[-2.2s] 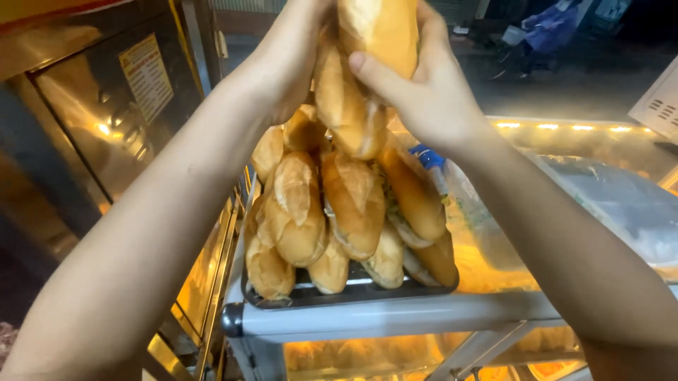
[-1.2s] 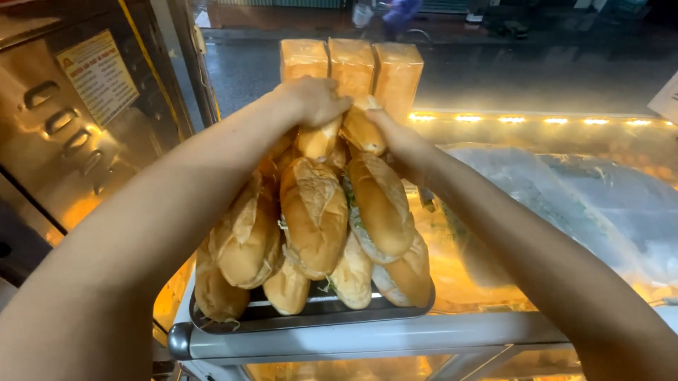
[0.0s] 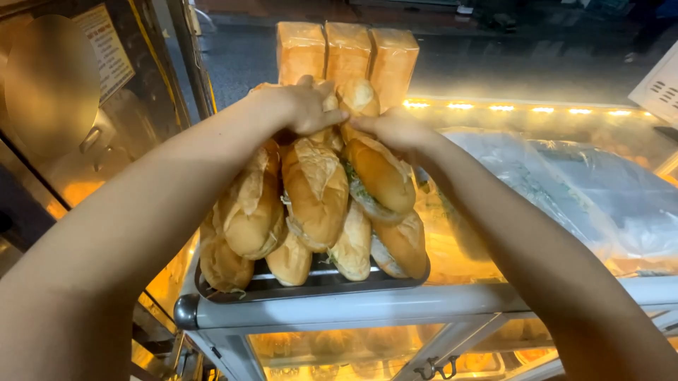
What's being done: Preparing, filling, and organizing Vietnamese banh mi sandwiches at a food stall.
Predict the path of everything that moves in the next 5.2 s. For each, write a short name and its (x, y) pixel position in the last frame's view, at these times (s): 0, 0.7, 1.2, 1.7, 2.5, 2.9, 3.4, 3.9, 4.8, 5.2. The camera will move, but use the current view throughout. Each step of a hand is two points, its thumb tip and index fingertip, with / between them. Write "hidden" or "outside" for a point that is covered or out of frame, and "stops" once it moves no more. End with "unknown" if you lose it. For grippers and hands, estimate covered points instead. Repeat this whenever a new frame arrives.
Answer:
golden filled baguette: (359, 108) (343, 131) (343, 131) (343, 131) hidden hidden hidden hidden hidden hidden
right hand: (350, 121)/(364, 143) (382, 117)/(403, 96) (418, 149)/(451, 119) (427, 244)/(451, 218) outside outside outside outside outside outside

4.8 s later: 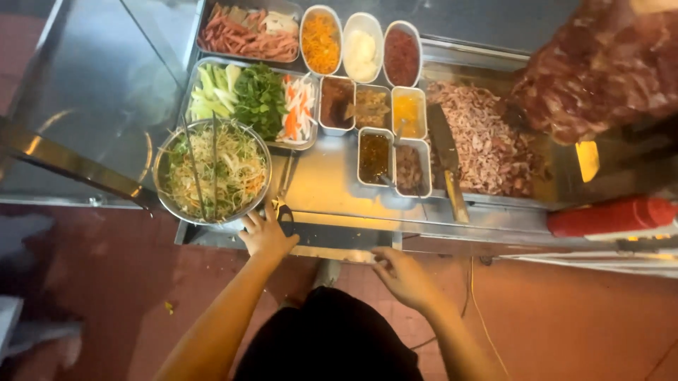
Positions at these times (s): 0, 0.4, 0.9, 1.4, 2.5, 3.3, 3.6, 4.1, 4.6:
black-handled scissors: (282, 203) (319, 209) (326, 189) (286, 143) (273, 130) (310, 141) (312, 151) (294, 141) (256, 106)
left hand: (298, 238)/(265, 196) (330, 217)/(322, 221) (295, 165)/(300, 169) (292, 153)/(298, 156) (286, 150)/(299, 154) (269, 86)/(275, 96) (254, 128)/(246, 117) (224, 167)/(207, 148) (227, 168)/(211, 148)
right hand: (373, 266)/(374, 252) (330, 215)/(317, 223) (329, 205)/(326, 206) (305, 145)/(289, 160) (281, 129)/(274, 140) (340, 151)/(313, 161) (334, 160)/(314, 172) (318, 147)/(301, 163) (271, 91)/(272, 128)

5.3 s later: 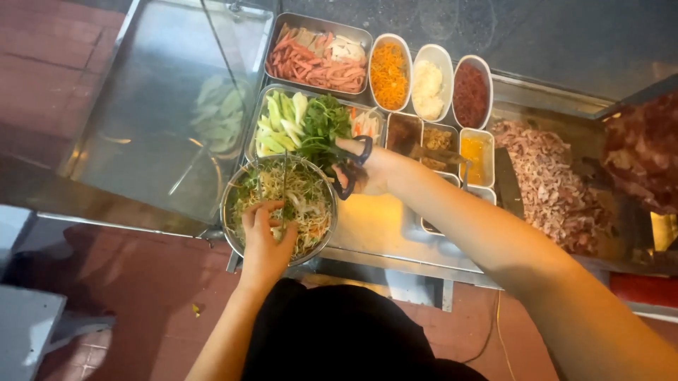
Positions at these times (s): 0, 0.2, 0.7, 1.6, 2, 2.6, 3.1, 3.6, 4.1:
black-handled scissors: (341, 159) (339, 162) (340, 165) (348, 143) (343, 137) (343, 145) (367, 122) (346, 120) (348, 128)
left hand: (295, 226)/(281, 204) (295, 226)/(282, 205) (297, 225)/(284, 204) (297, 221)/(287, 201) (297, 221)/(285, 201) (296, 219)/(284, 199) (294, 218)/(282, 198) (295, 212)/(285, 192) (297, 220)/(286, 200)
right hand: (339, 138)/(339, 159) (335, 147)/(339, 162) (332, 149)/(340, 159) (344, 114)/(341, 147) (338, 112)/(335, 143) (332, 124)/(338, 141) (356, 96)/(356, 129) (337, 97)/(338, 124) (332, 108)/(339, 125)

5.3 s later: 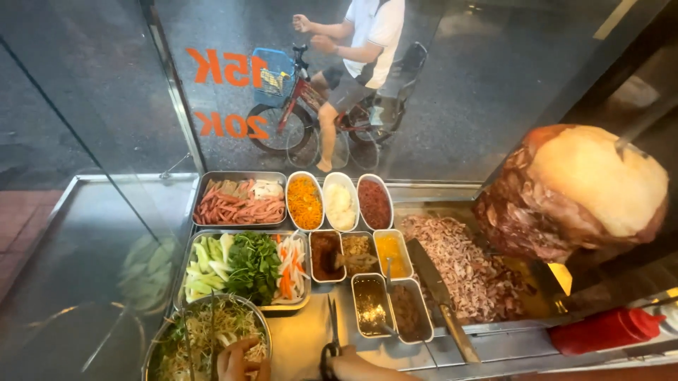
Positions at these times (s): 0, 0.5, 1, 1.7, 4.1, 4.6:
black-handled scissors: (335, 341) (321, 344) (334, 345) stops
round metal bowl of shredded salad with tongs: (208, 349) (208, 349) (197, 380) outside hidden hidden
left hand: (266, 357)/(255, 341) (262, 375)/(241, 367) outside outside/(202, 380) (242, 374)/(263, 341) outside
right hand: (324, 364)/(329, 364) (308, 360)/(326, 352) outside outside outside (642, 369)/outside

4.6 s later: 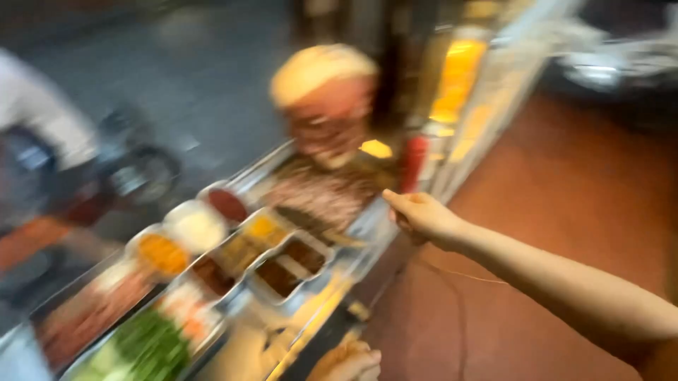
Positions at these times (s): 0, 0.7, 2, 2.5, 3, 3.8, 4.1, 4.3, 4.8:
split baguette with shredded vegetables: hidden hidden (582, 22) (504, 149) (482, 172) (490, 155) (488, 154) (481, 157) (479, 159)
white squeeze bottle: (444, 153) (444, 153) (444, 153) (444, 153) (449, 132) (536, 105) (555, 67) (538, 93) (544, 93)
left hand: (370, 358)/(344, 366) (473, 184)/(460, 203) unknown
right hand: (388, 192)/(397, 218) (576, 91)/(564, 93) (596, 45)/(613, 30) (518, 132)/(514, 138) (451, 121)/(450, 126) (536, 115)/(526, 100) (550, 84)/(541, 65) (543, 104)/(531, 88) (547, 103)/(534, 89)

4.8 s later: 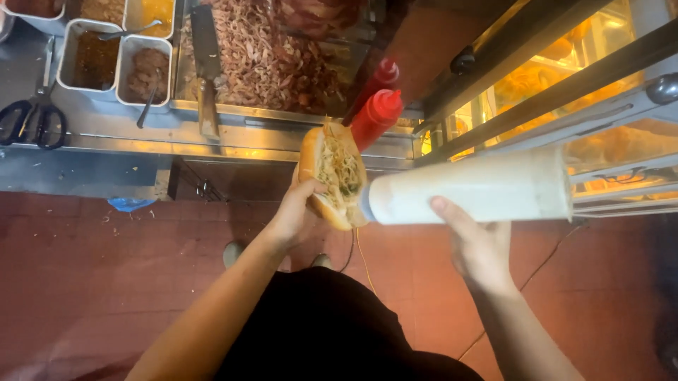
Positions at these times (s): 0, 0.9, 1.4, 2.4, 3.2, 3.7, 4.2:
split baguette with shredded vegetables: (334, 175) (265, 203) (261, 199) (284, 151) (265, 148) (254, 138) (172, 127)
white squeeze bottle: (466, 190) (403, 136) (415, 128) stops
red squeeze bottle: (375, 119) (375, 119) (365, 126) (375, 116) (333, 56) (345, 142) (341, 125)
left hand: (321, 188)/(325, 160) (244, 211)/(263, 197) (243, 210)/(261, 196) (268, 166)/(267, 130) (244, 163)/(254, 122) (232, 145)/(259, 128) (142, 136)/(170, 116)
right hand: (436, 203)/(456, 170) (407, 127)/(387, 131) (378, 117)/(349, 126) (351, 146)/(377, 106) (321, 95)/(352, 71) (346, 159)/(366, 145) (363, 125)/(333, 128)

